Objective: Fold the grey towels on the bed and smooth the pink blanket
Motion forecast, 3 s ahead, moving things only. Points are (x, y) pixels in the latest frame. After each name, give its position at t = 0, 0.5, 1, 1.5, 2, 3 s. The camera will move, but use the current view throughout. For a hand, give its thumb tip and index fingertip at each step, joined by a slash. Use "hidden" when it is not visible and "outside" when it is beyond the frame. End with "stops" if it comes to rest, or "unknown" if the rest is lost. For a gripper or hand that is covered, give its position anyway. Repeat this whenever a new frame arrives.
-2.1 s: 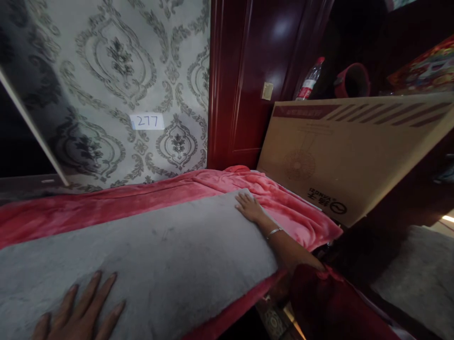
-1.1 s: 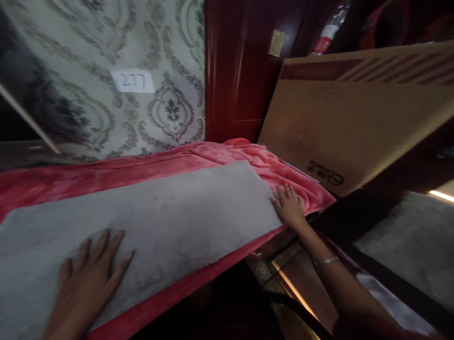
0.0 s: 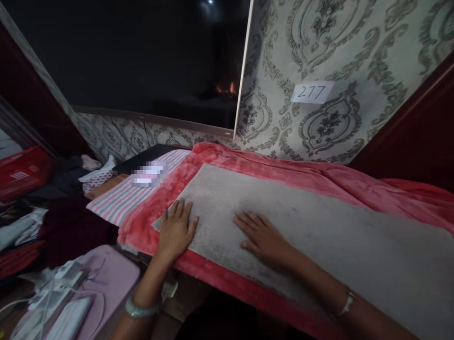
left hand: (195, 217)/(190, 204) (194, 219)/(191, 204) (193, 218)/(191, 204) (193, 218)/(190, 204) (232, 201)/(237, 188) (208, 196)/(210, 183)
right hand: (240, 243)/(233, 220) (200, 209)/(200, 193) (249, 199)/(251, 187) (254, 206)/(254, 192) stops

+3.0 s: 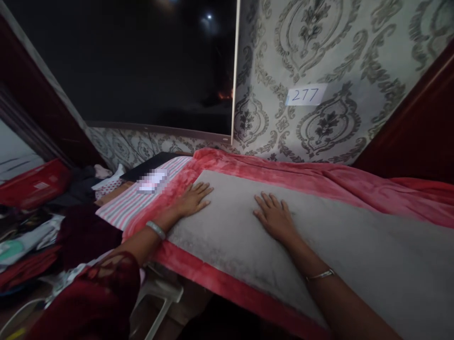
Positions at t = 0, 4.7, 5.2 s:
left hand: (207, 201)/(210, 188) (192, 189)/(188, 189) (193, 188)/(189, 191)
right hand: (256, 211)/(255, 197) (364, 295)/(352, 294) (327, 254)/(314, 241)

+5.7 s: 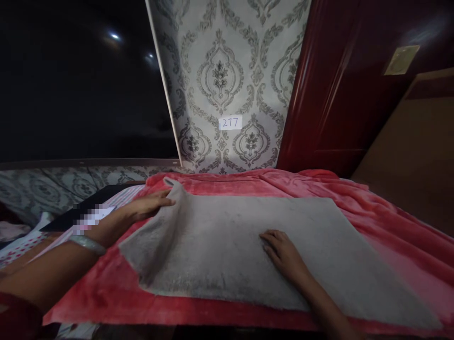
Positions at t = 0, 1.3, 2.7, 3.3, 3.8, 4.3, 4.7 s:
grey towel: (252, 246) (266, 243) (264, 243) (270, 245) (269, 244) (267, 244) (266, 247)
left hand: (175, 202)/(175, 193) (205, 216)/(203, 209) (210, 221)/(200, 210) stops

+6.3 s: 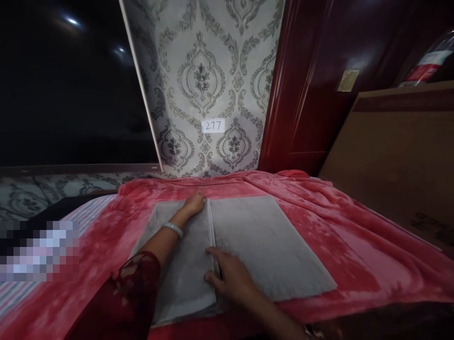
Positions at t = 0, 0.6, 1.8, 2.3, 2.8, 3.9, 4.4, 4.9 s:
grey towel: (216, 247) (218, 243) (216, 243) (219, 244) (189, 253) (189, 255) (186, 255) (186, 248)
left hand: (205, 200)/(206, 201) (207, 202)/(209, 202) (214, 224)/(217, 212) (220, 239)/(221, 223) (172, 201)/(184, 209) (158, 244)/(157, 221) (149, 240)/(140, 228) (162, 213)/(164, 206)
right hand: (209, 278)/(205, 250) (218, 274)/(207, 261) (293, 233)/(291, 226) (294, 230)/(288, 229) (171, 237)/(168, 219) (218, 235)/(217, 226) (216, 232)/(219, 218) (216, 217)/(214, 210)

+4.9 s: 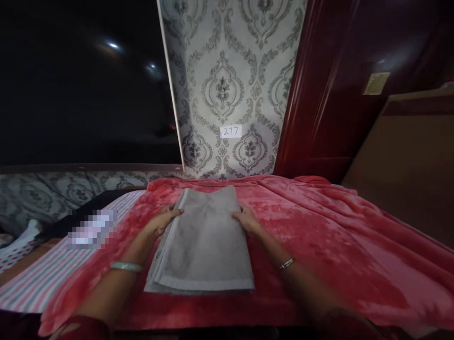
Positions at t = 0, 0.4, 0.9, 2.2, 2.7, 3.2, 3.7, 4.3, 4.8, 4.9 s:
grey towel: (206, 238) (247, 227) (249, 228) (245, 246) stops
left hand: (186, 206)/(187, 200) (221, 204)/(213, 198) (224, 230)/(210, 216) unknown
right hand: (233, 214)/(230, 208) (270, 208)/(267, 208) (276, 237)/(275, 231) (266, 205)/(267, 211) (268, 207)/(270, 203) unknown

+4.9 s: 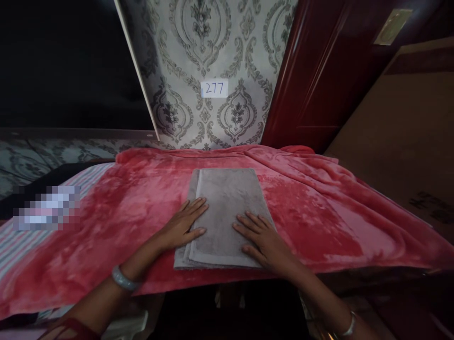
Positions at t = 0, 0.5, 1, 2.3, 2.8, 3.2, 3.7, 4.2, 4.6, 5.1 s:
left hand: (204, 232)/(209, 206) (201, 254)/(204, 242) (199, 254)/(202, 243) (214, 230)/(216, 215) (213, 230)/(216, 215) (213, 229)/(215, 216) (211, 229)/(215, 214) (210, 228)/(216, 212) (212, 229)/(218, 212) (209, 228)/(214, 216)
right hand: (242, 247)/(233, 227) (223, 235)/(214, 222) (207, 215)/(204, 218) (212, 207)/(213, 210) (211, 207)/(210, 211) (213, 200)/(215, 205) (216, 215)/(209, 215) (217, 208)/(214, 210) (215, 207)/(213, 210) (227, 198)/(234, 206)

